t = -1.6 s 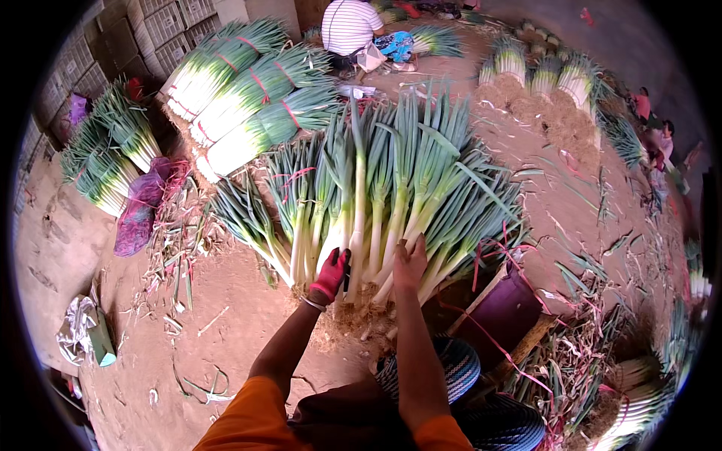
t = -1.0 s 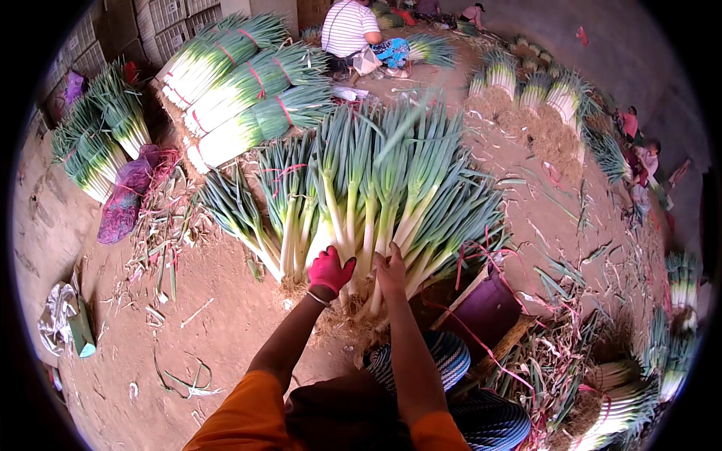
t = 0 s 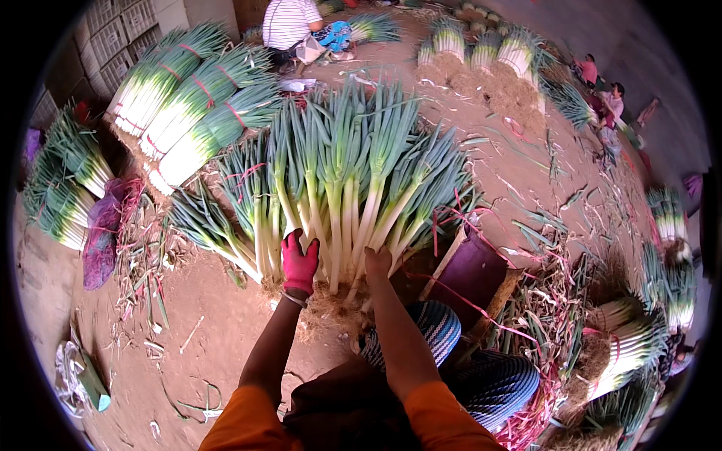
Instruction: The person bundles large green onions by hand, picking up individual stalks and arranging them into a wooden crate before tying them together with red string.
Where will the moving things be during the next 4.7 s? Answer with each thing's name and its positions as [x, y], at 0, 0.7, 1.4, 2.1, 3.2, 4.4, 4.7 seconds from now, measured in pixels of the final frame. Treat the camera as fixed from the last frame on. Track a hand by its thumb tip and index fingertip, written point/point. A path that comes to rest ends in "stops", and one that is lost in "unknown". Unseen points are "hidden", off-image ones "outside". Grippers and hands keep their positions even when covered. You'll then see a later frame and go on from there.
large green onion with trimmed leaves: [400, 203] [419, 215] [503, 281] [496, 260] [487, 270] stops
left hand: [316, 243]/[300, 230] [385, 289]/[398, 280] [415, 369]/[417, 347] [459, 306]/[458, 307] [464, 310]/[459, 314] [460, 292]/[456, 288] [392, 204]/[379, 200]
right hand: [364, 245]/[372, 249] [392, 259]/[385, 264] [541, 243]/[524, 240] [556, 269]/[546, 265] [476, 282]/[478, 283] [471, 293]/[471, 284] [472, 293]/[472, 285]

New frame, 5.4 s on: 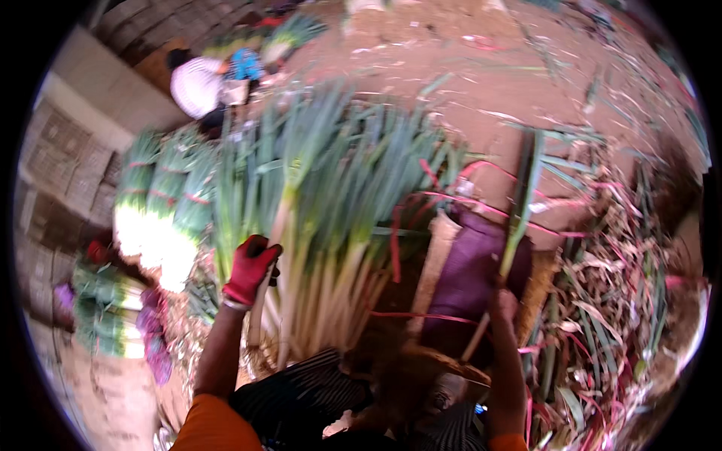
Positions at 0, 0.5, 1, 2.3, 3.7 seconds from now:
large green onion with trimmed leaves: [508, 257] [502, 250] [504, 256] [509, 267] [493, 270]
large green onion with long white stem: [287, 203] [485, 215] [498, 245] [504, 261] [486, 263]
left hand: [277, 247]/[272, 248] [467, 270]/[468, 275] [484, 287]/[486, 287] [478, 327]/[474, 319] [470, 339]/[459, 322]
right hand: [498, 290]/[496, 284] [489, 287]/[488, 278] [492, 291]/[492, 281] [485, 287]/[493, 270] [479, 287]/[481, 271]

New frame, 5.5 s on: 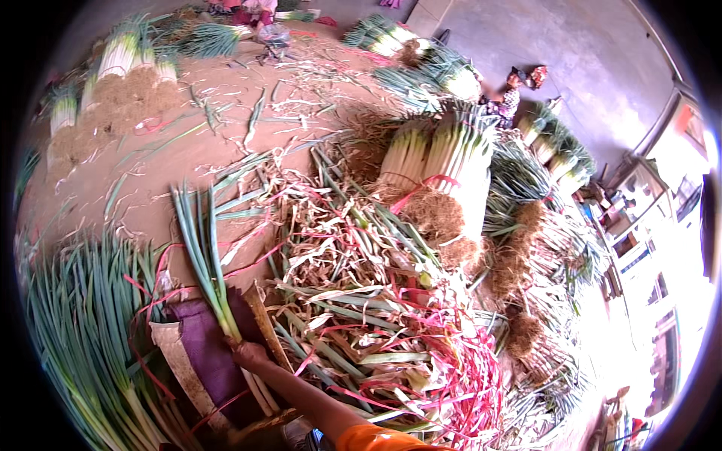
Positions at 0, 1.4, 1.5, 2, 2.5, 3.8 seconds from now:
left hand: outside outside outside outside outside outside/[171, 447]
right hand: [226, 343]/[229, 345] [233, 348]/[227, 342] [231, 348]/[224, 342] [235, 352]/[224, 342] [236, 351]/[228, 339] [246, 351]/[235, 334]

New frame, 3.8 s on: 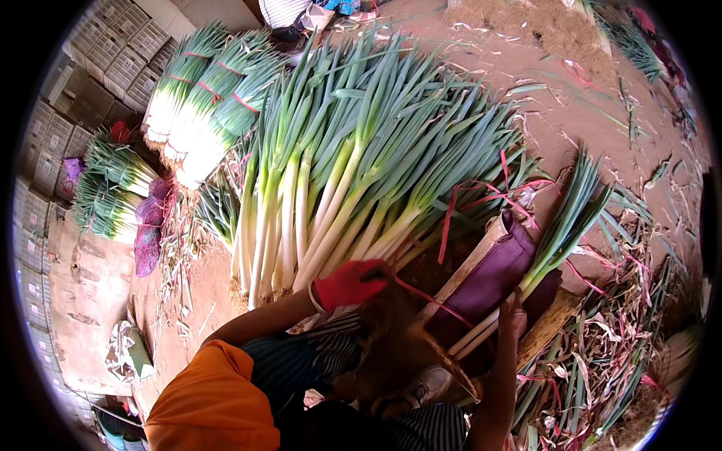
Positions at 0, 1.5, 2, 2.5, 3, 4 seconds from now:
large green onion with fanned leaves: [359, 150] [361, 161] [381, 188] [415, 218] stops
slender green onion: hidden hidden hidden [293, 169] [295, 161] [444, 225]
left hand: [383, 284]/[387, 277] [334, 199]/[350, 208] [355, 227]/[358, 228] [294, 196]/[300, 194] [289, 196]/[284, 189] [394, 273]/[392, 268]

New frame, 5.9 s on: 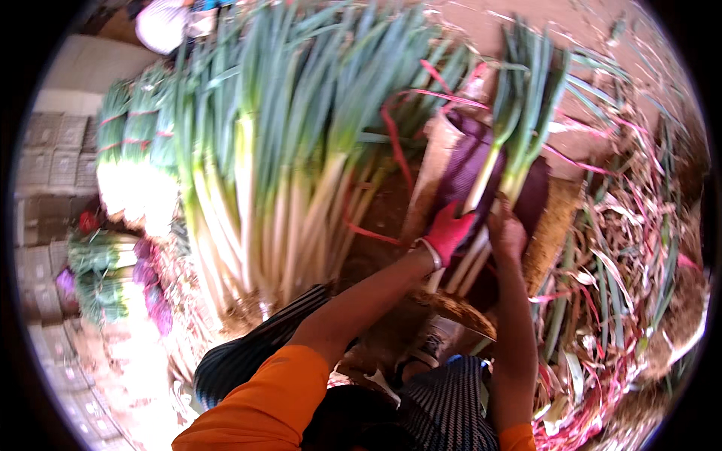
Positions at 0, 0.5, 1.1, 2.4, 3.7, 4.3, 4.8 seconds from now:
slender green onion: [487, 169] [368, 127] [395, 181] stops
large green onion with straight stem: [245, 141] [245, 141] [249, 134] [484, 171] [486, 184] stops
left hand: [470, 211]/[468, 208] [343, 188]/[345, 191] [258, 230]/[243, 223] [462, 230]/[462, 227] [443, 258]/[443, 241] [219, 215]/[205, 215] [204, 199]/[205, 201]
right hand: [488, 218]/[495, 193] [492, 214]/[497, 189] [493, 215]/[497, 192] [488, 212]/[495, 189] [484, 217]/[479, 197] [487, 216]/[486, 195] [489, 216]/[486, 196]

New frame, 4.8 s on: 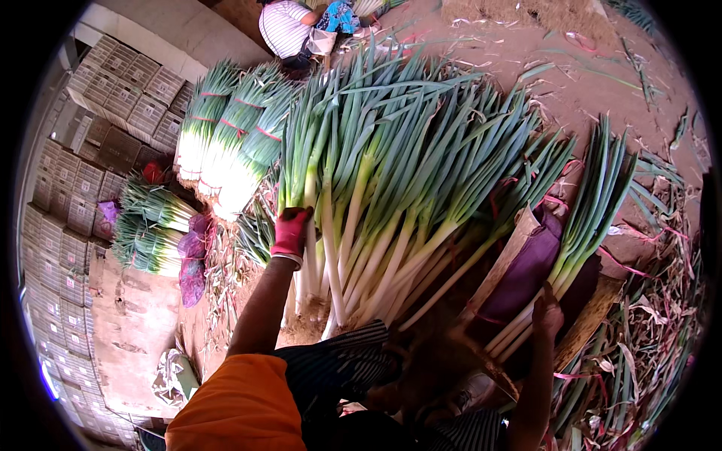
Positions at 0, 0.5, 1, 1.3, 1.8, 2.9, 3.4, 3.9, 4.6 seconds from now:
thick green onion with bushy roots: [310, 184] [333, 128] [565, 134] [540, 259] [538, 264] [545, 268] stops
green onion with curved white stem: [327, 197] [327, 197] [327, 197] [327, 197] [327, 197] [327, 197] [327, 197] [326, 206] [379, 141]
left hand: [310, 206]/[307, 208] [312, 170]/[337, 168] [551, 151]/[573, 163] [520, 286]/[520, 281] [523, 293]/[518, 284] [512, 319]/[520, 298] [476, 292]/[486, 277] [340, 244]/[320, 238] [369, 183]/[375, 184]

